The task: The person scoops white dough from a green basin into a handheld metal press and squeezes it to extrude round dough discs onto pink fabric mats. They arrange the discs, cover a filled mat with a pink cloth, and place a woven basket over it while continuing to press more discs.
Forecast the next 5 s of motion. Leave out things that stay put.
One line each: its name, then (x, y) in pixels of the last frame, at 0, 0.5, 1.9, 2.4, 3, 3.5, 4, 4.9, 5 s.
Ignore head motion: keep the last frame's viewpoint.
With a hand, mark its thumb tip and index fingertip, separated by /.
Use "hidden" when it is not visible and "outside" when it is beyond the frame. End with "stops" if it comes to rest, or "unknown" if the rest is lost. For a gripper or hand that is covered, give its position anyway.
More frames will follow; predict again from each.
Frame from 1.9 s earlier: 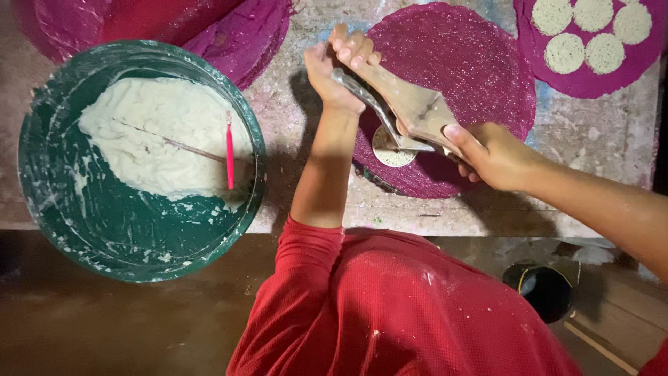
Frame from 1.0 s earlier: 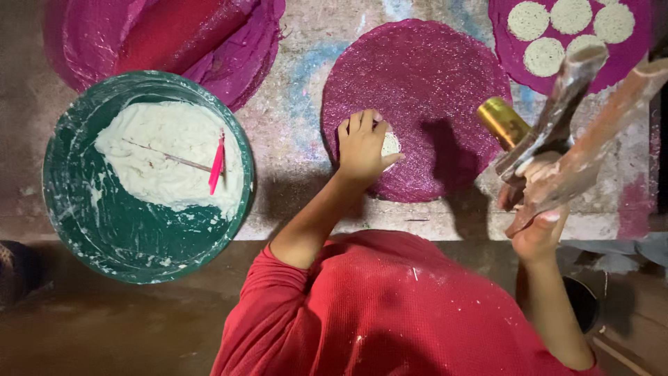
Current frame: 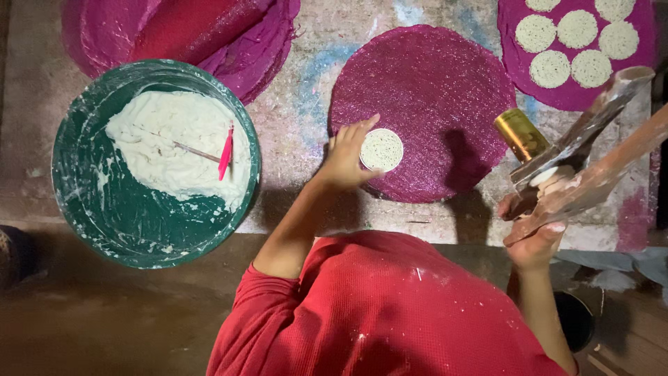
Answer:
dough press with wooden handles and brass barrel: (555, 172) (548, 168) (410, 122) (393, 122) (386, 125) (342, 192) (239, 303) (38, 182) (52, 174)
white plastic ring mold: (381, 150) (374, 123) (372, 134) stops
flat dough knife with brown handle: (195, 150) (195, 150) (195, 150) (195, 150) (195, 150) (195, 150) (195, 150) (174, 94) (150, 100)
left hand: (382, 175)/(374, 118) (380, 155)/(364, 93) (310, 56)/(337, 70) (301, 73)/(323, 89) (299, 74)/(321, 87) (361, 183)/(368, 159) (215, 268)/(231, 252) (62, 179)/outside (66, 170)/(6, 163)
right hand: (559, 231)/(526, 200) (556, 231)/(527, 191) (447, 118)/(463, 165) (423, 118)/(445, 148) (420, 125)/(438, 150) (416, 225)/(439, 150) (292, 300)/(295, 280) (217, 68)/(237, 70) (195, 73)/(222, 76)

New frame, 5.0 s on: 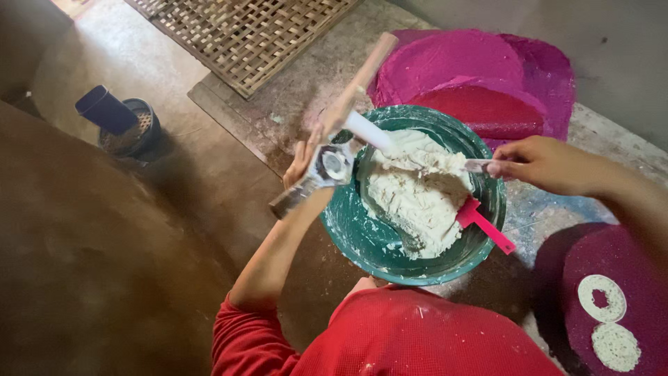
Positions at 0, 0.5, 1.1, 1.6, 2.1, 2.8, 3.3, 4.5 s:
dough press with wooden handles and brass barrel: (334, 157) (382, 201) (362, 143) (369, 159) (377, 169) (388, 175) (308, 148) outside
flat dough knife with brown handle: (459, 165) (408, 211) (395, 190) (463, 149) (477, 146) (431, 191) (426, 169) (419, 186)
left hand: (339, 159)/(324, 134) (402, 219)/(405, 192) (370, 159)/(355, 128) (375, 183)/(381, 170) (382, 199)/(395, 175) (387, 187)/(384, 143) (331, 164)/(325, 145) outside
right hand: (493, 166)/(495, 176) (437, 223)/(422, 205) (423, 216)/(413, 197) (493, 183)/(487, 157) (508, 185)/(504, 155) (456, 206)/(441, 192) (467, 192)/(447, 172) outside

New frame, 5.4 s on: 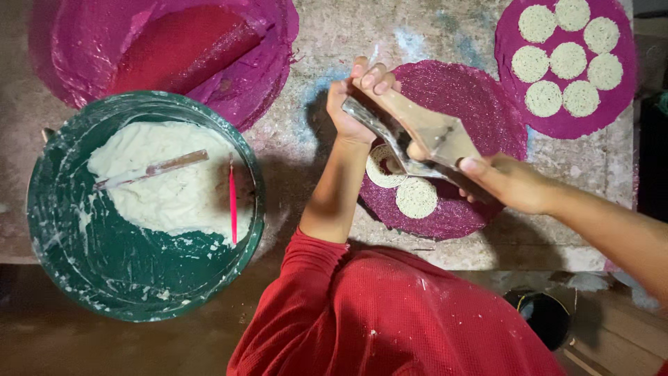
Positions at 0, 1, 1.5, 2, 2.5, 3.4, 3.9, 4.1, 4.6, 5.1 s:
dough press with wooden handles and brass barrel: (423, 138) (431, 134) (515, 164) (561, 191) (572, 209) (505, 167) (408, 154) (384, 146) (396, 141) (392, 155)
white plastic ring mold: (387, 166) (387, 166) (387, 166) (387, 166) (402, 201) (378, 165) stops
round dark magenta mesh mat: (447, 141) (447, 141) (429, 151) (434, 162) stops
left hand: (346, 84)/(355, 80) (370, 156)/(368, 123) (356, 131)/(358, 118) (374, 207)/(374, 175) (402, 230)/(384, 168) (380, 164)/(362, 123) (318, 93)/(334, 100) (292, 98)/(303, 104) (317, 87)/(323, 95) (316, 98)/(323, 103)
right hand: (465, 162)/(469, 194) (468, 170)/(450, 180) (529, 222)/(491, 190) (573, 257)/(520, 208) (579, 273)/(532, 218) (521, 210)/(484, 197) (446, 161)/(457, 197) (418, 157)/(438, 192) (428, 156)/(455, 181) (422, 162)/(443, 194)

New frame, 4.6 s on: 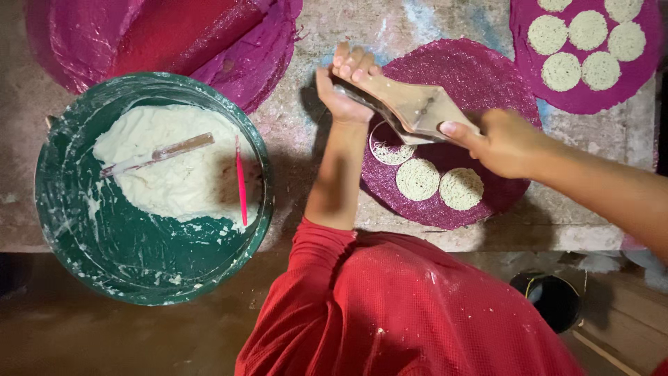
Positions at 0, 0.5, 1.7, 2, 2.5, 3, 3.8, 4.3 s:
dough press with wooden handles and brass barrel: (412, 112) (409, 127) (561, 143) (580, 163) (584, 163) (598, 162) (485, 150) (342, 306)
white plastic ring mold: (392, 143) (392, 143) (392, 143) (392, 143) (392, 143) (388, 142) (396, 76) (396, 76)
left hand: (328, 57)/(336, 64) (327, 69)/(335, 74) (409, 163)/(411, 132) (416, 146)/(413, 146) (392, 146)/(391, 145) (385, 170)/(389, 104) (421, 182)/(424, 135) (307, 263)/(322, 247)
right hand: (446, 126)/(474, 154) (440, 134)/(461, 167) (590, 206)/(538, 175) (594, 228)/(557, 181) (601, 223)/(561, 182) (602, 223)/(572, 179) (501, 235)/(499, 191) (399, 333)/(393, 295)

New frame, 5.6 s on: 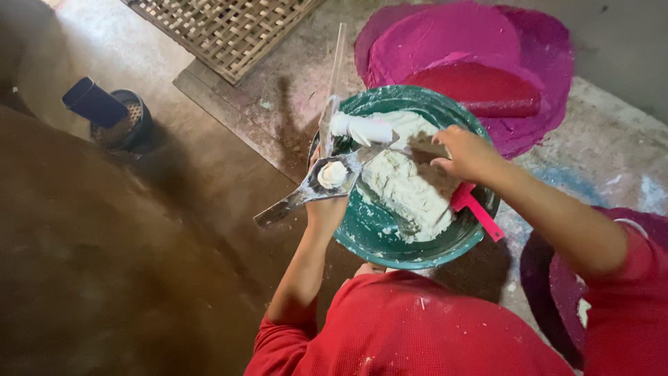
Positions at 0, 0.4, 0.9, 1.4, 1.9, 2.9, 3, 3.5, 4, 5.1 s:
dough press with wooden handles and brass barrel: (334, 167) (325, 166) (324, 167) (326, 164) (341, 165) (369, 174) (377, 180) (367, 182) (347, 171) (353, 144)
flat dough knife with brown handle: (423, 153) (408, 153) (405, 187) (403, 218) (424, 198) (418, 182) (419, 183) (396, 174) (398, 173) (404, 148)
left hand: (353, 172)/(335, 147) (343, 166)/(315, 143) (344, 169)/(316, 143) (345, 165)/(323, 144) (360, 168)/(335, 140) (391, 190)/(380, 183) (398, 197)/(393, 167) (376, 185)/(368, 152) (365, 181)/(361, 162) (369, 150)/(359, 137)
right hand: (426, 162)/(430, 141) (440, 158)/(439, 154) (372, 191)/(376, 190) (435, 238)/(439, 238) (471, 205)/(450, 192) (477, 190)/(451, 175) (473, 190)/(444, 179) (481, 187)/(470, 176) (474, 186)/(452, 172) (428, 178)/(419, 160)

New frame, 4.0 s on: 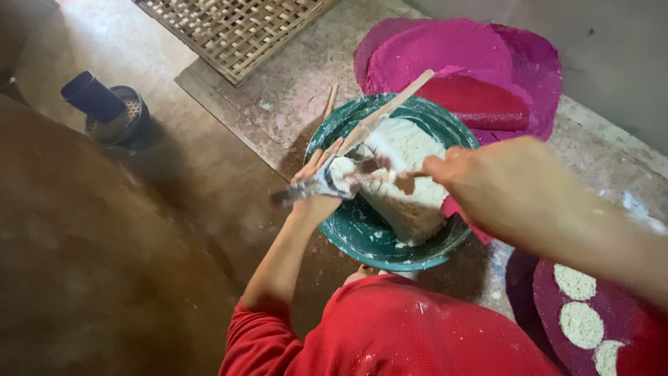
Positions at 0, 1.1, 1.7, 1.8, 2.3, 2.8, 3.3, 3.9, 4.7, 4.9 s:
dough press with wooden handles and brass barrel: (342, 172) (349, 146) (384, 158) (467, 208) (552, 370) (654, 359) outside outside (633, 340) (622, 310)
white plastic ring mold: (606, 256) (606, 256) (606, 256) (606, 256) (606, 256) (606, 256) (606, 256) (561, 299) (570, 305) (570, 305)
flat dough knife with brown handle: (391, 174) (398, 154) (407, 175) (409, 179) (416, 196) stops
round dark magenta mesh mat: (600, 308) (600, 308) (600, 308) (600, 308) (600, 308) (600, 308) (614, 320) (629, 318) stops
left hand: (359, 183)/(356, 165) (364, 153)/(355, 140) (384, 190)/(392, 163) (434, 241)/(454, 225) outside/(557, 361) (583, 336)/(618, 318) (555, 250)/(561, 243) (526, 315)/(552, 263) (597, 231)/(619, 240) (573, 213)/(582, 220)
right hand: (463, 189)/(443, 175) (420, 183)/(412, 165) (481, 151)/(495, 94) (593, 196)/(569, 122) outside outside outside outside outside (658, 349)/outside

